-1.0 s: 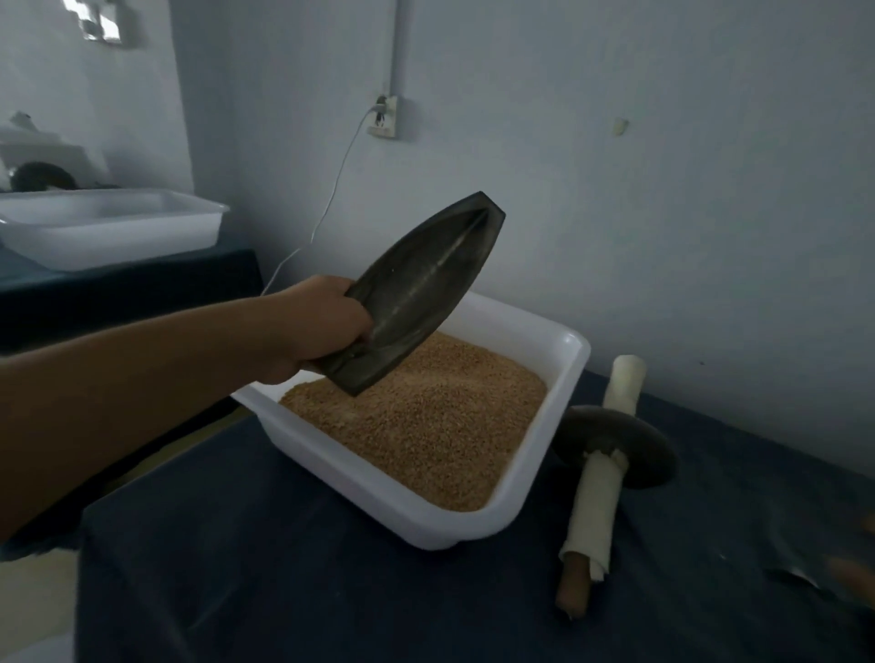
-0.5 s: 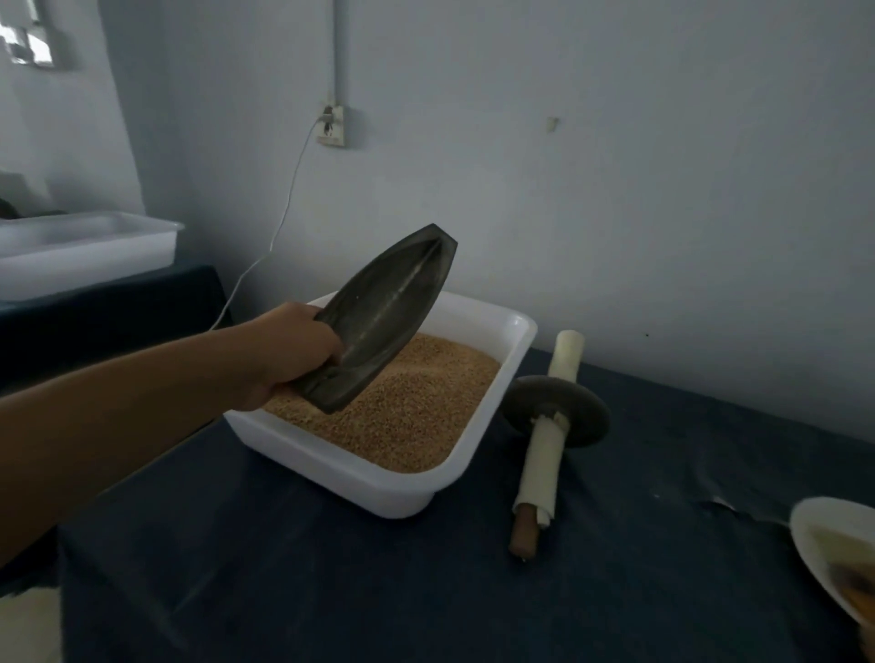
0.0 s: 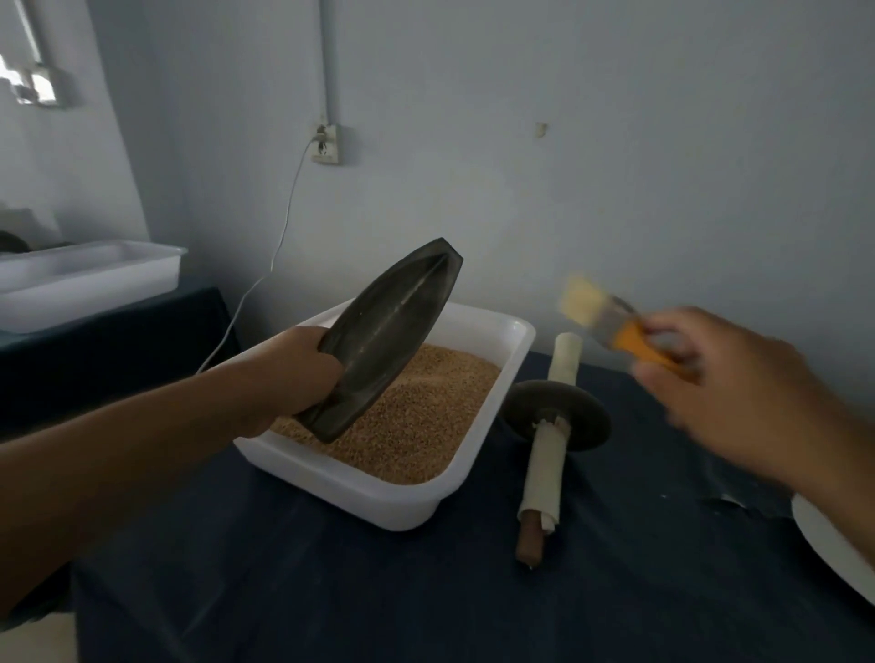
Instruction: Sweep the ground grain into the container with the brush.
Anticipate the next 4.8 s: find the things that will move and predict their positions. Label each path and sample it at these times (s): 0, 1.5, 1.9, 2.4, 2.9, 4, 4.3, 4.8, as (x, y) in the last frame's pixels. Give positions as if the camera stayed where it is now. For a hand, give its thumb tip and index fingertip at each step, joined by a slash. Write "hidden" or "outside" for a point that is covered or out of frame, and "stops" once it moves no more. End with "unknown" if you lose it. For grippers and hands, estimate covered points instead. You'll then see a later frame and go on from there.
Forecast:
boat-shaped metal grinding trough: hidden (442, 295) (438, 293) (460, 278) (784, 367) (707, 459) (719, 467) (719, 467)
orange-handled brush: hidden (404, 341) (395, 351) (601, 252) (825, 315) (853, 474) outside outside

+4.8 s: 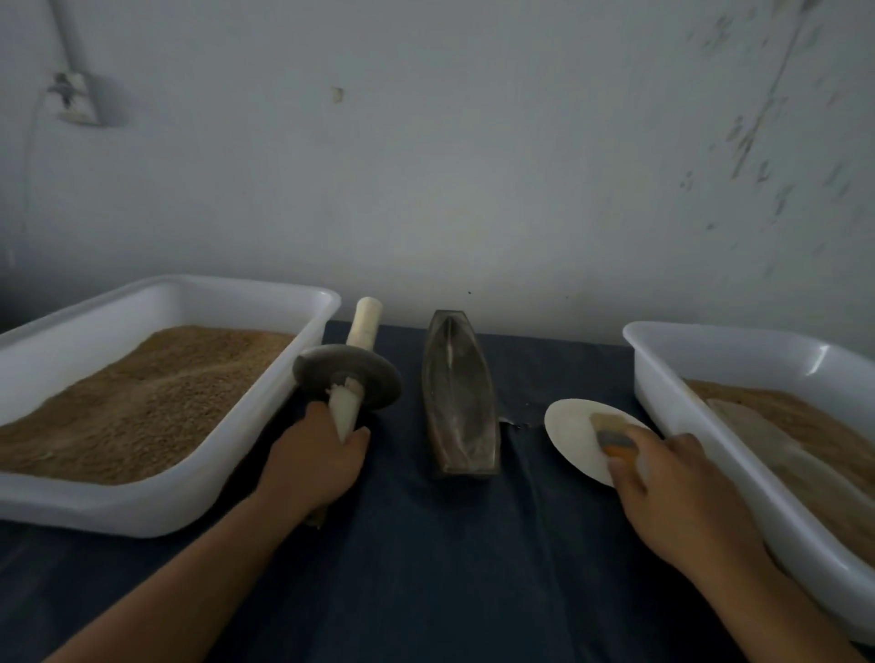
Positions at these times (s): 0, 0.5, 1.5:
grinding wheel with wrapped handle: (347, 377) (358, 341) (460, 362)
left hand: (367, 427)/(342, 420) (376, 381)/(362, 386) (414, 363)/(419, 344)
right hand: (615, 453)/(620, 421) (604, 437)/(605, 407) (542, 353)/(545, 345)

